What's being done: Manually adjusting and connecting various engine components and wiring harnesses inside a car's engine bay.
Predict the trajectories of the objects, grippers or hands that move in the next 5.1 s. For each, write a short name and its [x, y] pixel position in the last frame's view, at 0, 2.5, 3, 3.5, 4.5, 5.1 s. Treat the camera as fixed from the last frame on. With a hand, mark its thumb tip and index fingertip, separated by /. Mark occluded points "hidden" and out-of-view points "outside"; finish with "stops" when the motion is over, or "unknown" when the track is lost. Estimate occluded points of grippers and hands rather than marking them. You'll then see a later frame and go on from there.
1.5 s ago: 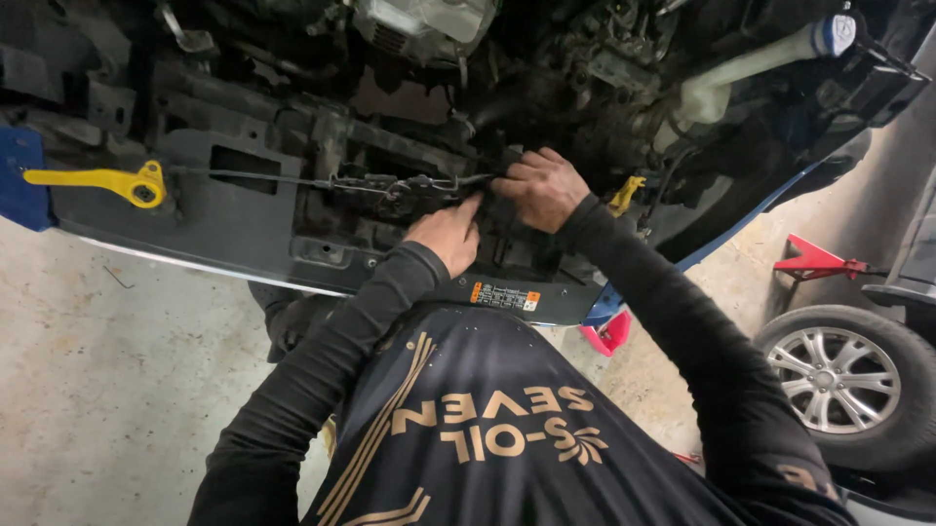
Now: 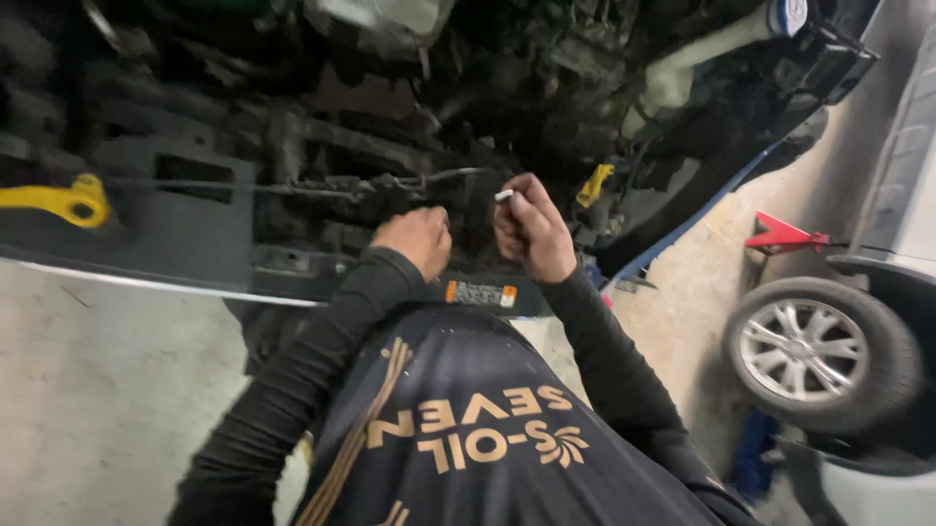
right hand: [517, 201]/[506, 202] outside outside unknown

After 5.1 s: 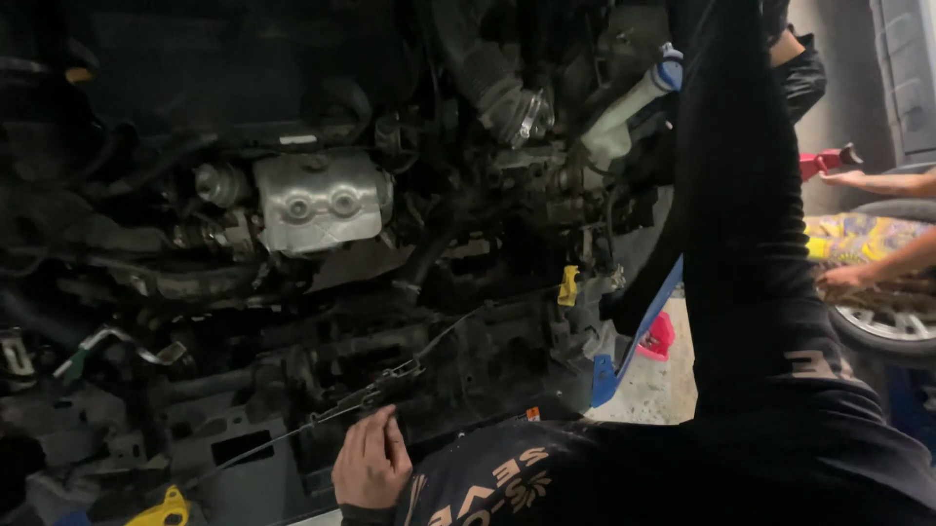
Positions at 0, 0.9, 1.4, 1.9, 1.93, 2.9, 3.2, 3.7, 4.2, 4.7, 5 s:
slim silver wrench: hidden hidden hidden hidden hidden [451, 327] [451, 328] hidden hidden hidden [472, 336]
left hand: [389, 422]/[388, 411] [389, 407]/[386, 396] [394, 409]/[390, 396] [396, 410]/[390, 398] [396, 410]/[390, 398] [437, 394]/[432, 384] [446, 393]/[440, 388] [449, 389]/[441, 382] [454, 385]/[439, 339] [457, 382]/[446, 331] [454, 379]/[448, 346]
right hand: [866, 75]/[861, 57] [489, 323]/[483, 313] [481, 334]/[463, 325] [469, 336]/[470, 323] [466, 335]/[466, 323] [458, 333]/[447, 325] [457, 333]/[448, 325] [454, 337]/[447, 327] [457, 343]/[453, 330] [464, 342]/[462, 329] [480, 341]/[474, 331]

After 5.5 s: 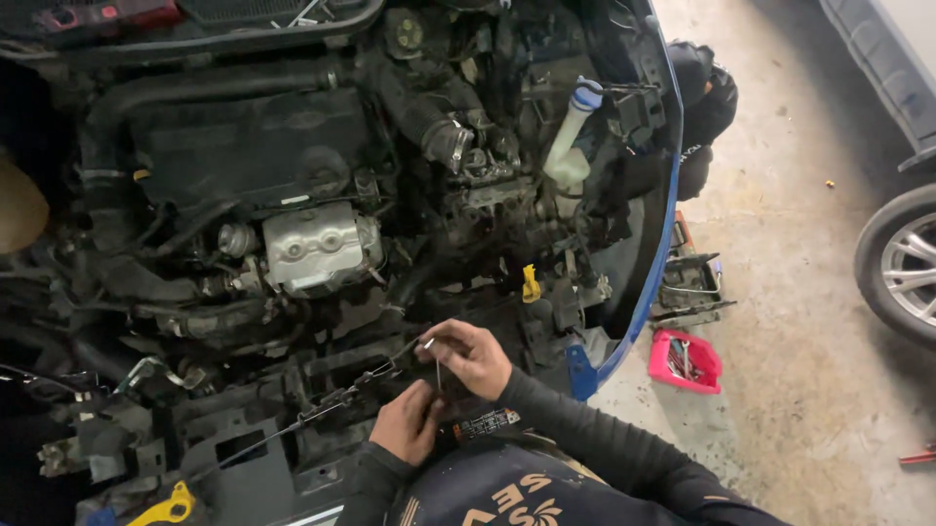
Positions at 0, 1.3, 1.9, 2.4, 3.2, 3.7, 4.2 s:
slim silver wrench: [436, 365] [429, 335] [416, 335] [403, 345] [413, 352] [378, 308] outside
left hand: [438, 401]/[430, 399] [413, 397]/[413, 391] [419, 394]/[411, 390] [428, 360]/[418, 352] [429, 361]/[418, 354] [419, 358]/[411, 351] [418, 368]/[420, 366]
right hand: [436, 347]/[424, 341] [459, 317]/[455, 317] [428, 331]/[418, 333] [417, 347]/[407, 349] [427, 346]/[421, 360] [391, 309]/[383, 309] outside

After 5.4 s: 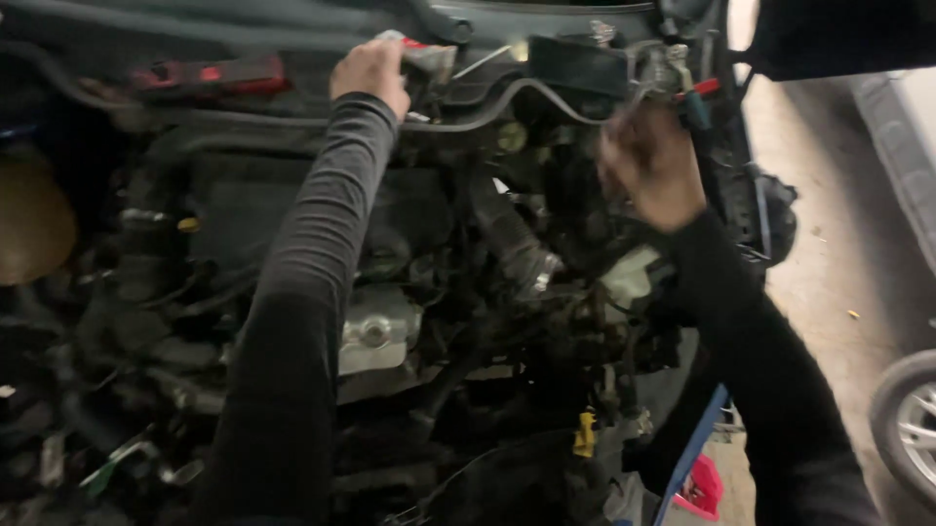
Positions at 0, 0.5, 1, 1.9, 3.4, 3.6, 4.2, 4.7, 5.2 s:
small silver wrench: hidden [572, 314] [408, 443] [446, 443] [462, 440] [461, 442] [466, 424] stops
silver combination wrench: [648, 120] [648, 120] [648, 120] [544, 472] outside outside outside [480, 496] [457, 492]
left hand: [398, 73]/[396, 56] [536, 316]/[541, 285] [434, 465]/[439, 450] [465, 489]/[463, 476] [478, 471]/[459, 471] [476, 470]/[458, 472] [474, 473]/[467, 462] [467, 470]/[463, 461] [464, 469]/[459, 463]
right hand: [607, 151]/[616, 144] [584, 319]/[578, 311] [624, 107]/[650, 96] [538, 419]/[519, 398] [495, 485]/[473, 486] [496, 480]/[473, 485] [510, 455]/[493, 445] [490, 434]/[476, 442] [485, 431]/[460, 449]

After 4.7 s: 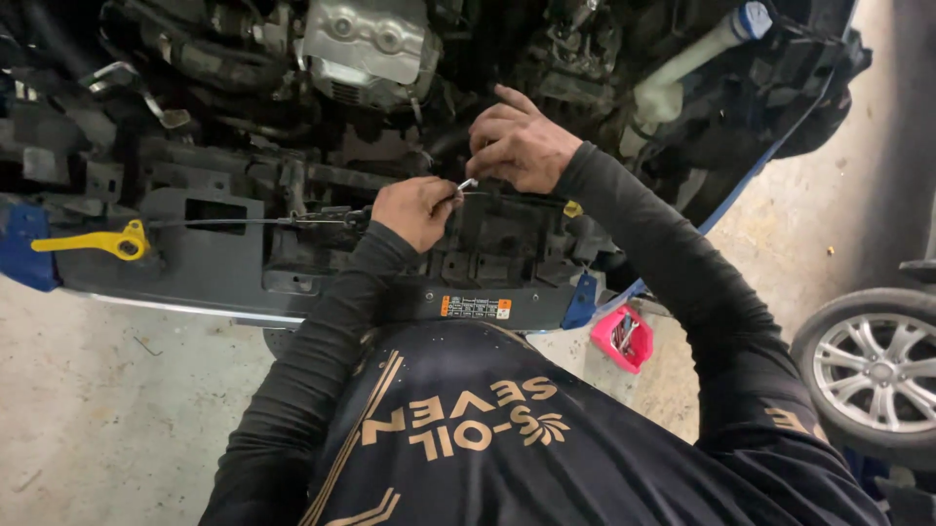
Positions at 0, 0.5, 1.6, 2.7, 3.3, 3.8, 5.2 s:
silver combination wrench: [475, 172] [464, 158] [473, 206] [436, 137] [483, 149] [465, 214] [456, 145]
left hand: [455, 202]/[453, 195] [453, 199]/[448, 196] [455, 210]/[458, 200] [460, 202]/[449, 197] [453, 215]/[448, 206] [444, 221]/[459, 208] [465, 219]/[454, 207]
right hand: [488, 175]/[472, 177] [484, 169]/[454, 176] [472, 218]/[466, 198] [472, 173]/[452, 181] [496, 202]/[461, 198] [458, 220]/[464, 218] [485, 194]/[473, 199]

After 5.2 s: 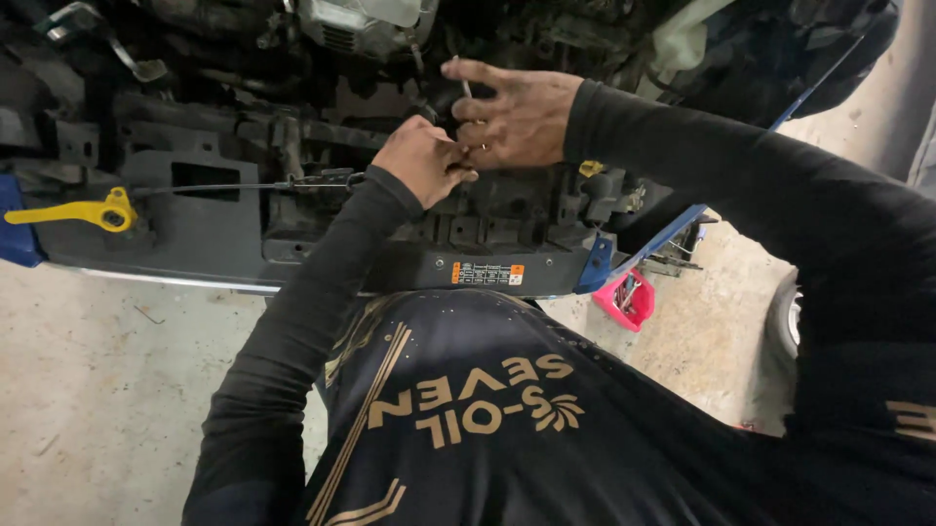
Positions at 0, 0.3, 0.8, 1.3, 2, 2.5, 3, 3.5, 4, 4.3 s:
silver combination wrench: [467, 94] [475, 95] [479, 161] [482, 153] [513, 111] [477, 175] [480, 153] [491, 141] [498, 114] [469, 125]
left hand: [473, 177]/[461, 164] [470, 175]/[462, 163] [457, 168]/[462, 164] [466, 168]/[468, 157] [470, 175]/[467, 164] [454, 181]/[464, 174] [463, 171]/[461, 161] [462, 171]/[454, 164] stops
right hand: [497, 150]/[483, 155] [500, 142]/[471, 155] [491, 179]/[482, 165] [493, 162]/[489, 150] [525, 154]/[479, 147] [483, 203]/[479, 185] [497, 157]/[486, 135] [515, 151]/[480, 141] [503, 150]/[470, 147] [493, 144]/[461, 150]

